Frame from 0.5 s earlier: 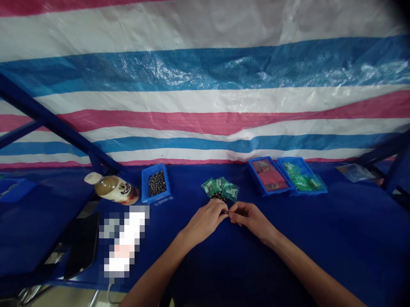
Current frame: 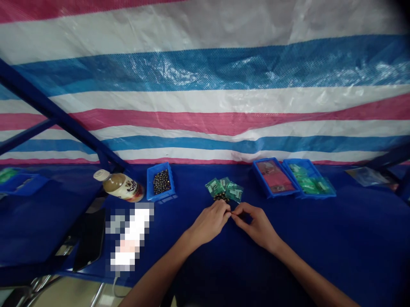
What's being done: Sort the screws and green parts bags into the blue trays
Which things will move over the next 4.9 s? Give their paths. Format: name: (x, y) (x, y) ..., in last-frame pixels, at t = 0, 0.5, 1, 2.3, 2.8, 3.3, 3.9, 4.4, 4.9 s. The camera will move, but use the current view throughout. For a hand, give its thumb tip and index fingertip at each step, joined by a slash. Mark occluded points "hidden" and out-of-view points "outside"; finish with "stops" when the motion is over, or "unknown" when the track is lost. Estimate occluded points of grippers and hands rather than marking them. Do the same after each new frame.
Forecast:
small black screw: (231, 212) (215, 204) (200, 197) hidden hidden hidden hidden hidden hidden
left hand: (229, 213)/(230, 214) (229, 211)/(224, 225) (207, 192)/(205, 199) (231, 214)/(230, 209) (229, 212)/(229, 214) (227, 207)/(224, 222) (231, 215)/(232, 209) (229, 212)/(231, 213) (230, 209)/(225, 224)
right hand: (233, 216)/(233, 219) (233, 224)/(229, 229) (233, 213)/(225, 203) (233, 208)/(231, 212) (232, 213)/(231, 215) (233, 220)/(228, 218) (236, 212)/(234, 212) (236, 214)/(233, 213) (235, 221)/(229, 218)

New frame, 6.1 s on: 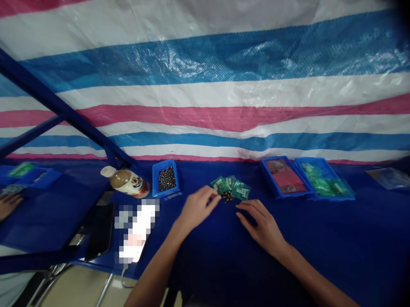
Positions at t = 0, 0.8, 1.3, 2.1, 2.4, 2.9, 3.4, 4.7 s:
small black screw: hidden hidden (233, 209) (235, 211) (209, 200) (171, 183) hidden hidden
left hand: (217, 195)/(216, 197) (222, 202)/(223, 197) (231, 210)/(230, 209) (236, 213)/(235, 213) (233, 214)/(233, 218) (181, 177)/(177, 186) (201, 184)/(199, 188) (236, 214)/(237, 210)
right hand: (241, 215)/(236, 208) (238, 212)/(230, 196) (238, 213)/(232, 207) (240, 214)/(236, 216) (239, 218)/(233, 218) (237, 213)/(229, 199) (240, 211)/(232, 203) (237, 212)/(235, 200)

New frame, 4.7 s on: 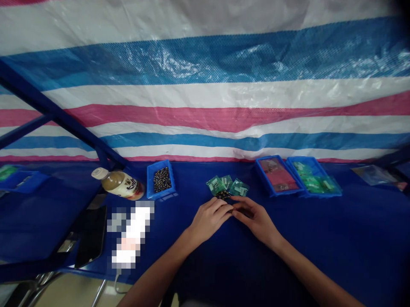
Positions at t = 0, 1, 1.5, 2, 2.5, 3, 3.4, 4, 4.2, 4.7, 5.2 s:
left hand: (232, 214)/(232, 209) (230, 217)/(231, 217) (229, 215)/(227, 223) (186, 183)/(182, 191) (208, 194)/(208, 191) (221, 200)/(221, 197) (224, 205)/(226, 200) (230, 214)/(231, 211) (230, 214)/(231, 213) (230, 211)/(223, 225) (172, 177)/(165, 180)
right hand: (233, 212)/(230, 199) (234, 213)/(233, 219) (235, 222)/(229, 221) (236, 218)/(228, 215) (235, 213)/(229, 209) (236, 214)/(230, 213) (237, 211)/(231, 205) (235, 213)/(234, 220) (234, 215)/(234, 221) (234, 224)/(228, 224) (232, 221)/(227, 221)

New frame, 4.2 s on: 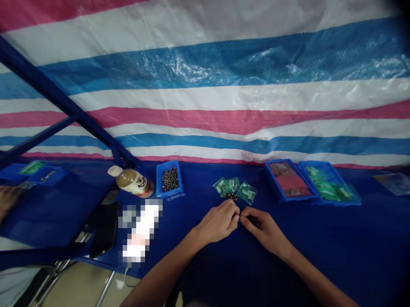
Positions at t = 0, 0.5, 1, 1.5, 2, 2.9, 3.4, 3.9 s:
left hand: (237, 216)/(238, 216) (237, 214)/(230, 227) (181, 177)/(174, 180) (223, 202)/(225, 194) (224, 201)/(224, 196) (244, 225)/(242, 222) (240, 218)/(241, 214) (240, 220)/(238, 216)
right hand: (241, 218)/(241, 224) (242, 227)/(236, 226) (239, 223)/(234, 223) (243, 217)/(238, 216) (242, 218)/(237, 218) (242, 218)/(242, 228) (243, 215)/(241, 220) (242, 218)/(241, 221)

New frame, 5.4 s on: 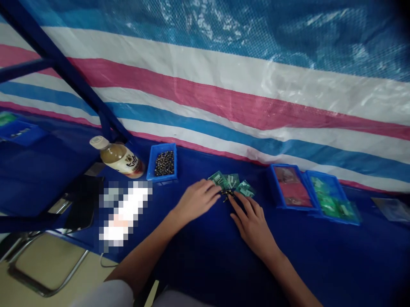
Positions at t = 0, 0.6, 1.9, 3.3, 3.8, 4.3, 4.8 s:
green parts bag: (217, 179) (217, 179) (217, 179) (208, 181) (208, 178) (244, 212) (352, 195)
left hand: (216, 194)/(219, 188) (225, 198)/(226, 195) (234, 216)/(229, 215) (207, 186)/(208, 180) (207, 184)/(206, 181) (233, 211)/(234, 205) (226, 201)/(228, 192)
right hand: (234, 214)/(229, 196) (237, 214)/(231, 199) (236, 222)/(233, 222) (239, 210)/(235, 202) (244, 211)/(237, 206) (250, 213)/(250, 212) (350, 185)/(361, 185)

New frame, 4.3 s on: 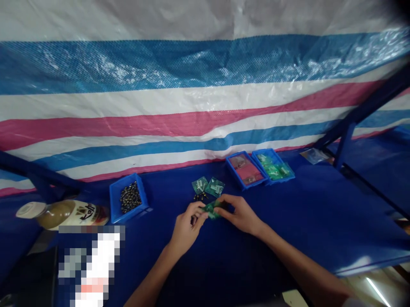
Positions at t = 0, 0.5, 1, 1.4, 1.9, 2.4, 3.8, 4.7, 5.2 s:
green parts bag: (213, 210) (282, 159) (279, 163) (280, 161) (281, 166) hidden hidden hidden hidden
left hand: (204, 213)/(205, 208) (198, 207)/(197, 198) (211, 219)/(212, 210) (206, 213)/(208, 207) (209, 216)/(209, 211) (206, 211)/(204, 213) (200, 208)/(202, 202) (207, 215)/(204, 214) (195, 211)/(190, 215)
right hand: (217, 208)/(218, 207) (277, 153)/(283, 150) (277, 156)/(277, 155) (280, 159)/(279, 153) (273, 162)/(272, 159) (216, 208)/(211, 204) (209, 208)/(204, 202) (203, 212)/(206, 212) (202, 215)/(202, 217)

